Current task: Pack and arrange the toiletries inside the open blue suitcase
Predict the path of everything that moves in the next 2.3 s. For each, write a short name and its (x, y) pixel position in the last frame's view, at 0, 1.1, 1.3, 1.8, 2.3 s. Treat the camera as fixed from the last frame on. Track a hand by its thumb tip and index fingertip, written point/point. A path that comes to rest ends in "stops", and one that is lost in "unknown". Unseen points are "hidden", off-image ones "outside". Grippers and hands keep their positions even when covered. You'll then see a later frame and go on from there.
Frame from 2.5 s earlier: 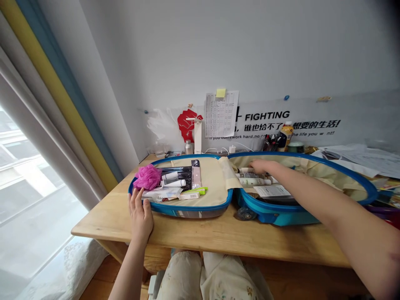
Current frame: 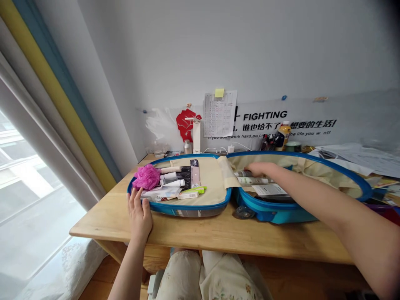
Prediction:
white bottle with gray label: (246, 173) (242, 153) (215, 157) (165, 186) (168, 187)
right hand: (244, 176)/(244, 173) (249, 161)/(245, 153) (219, 162)/(214, 155) (172, 189)/(165, 182) (220, 160)/(217, 160)

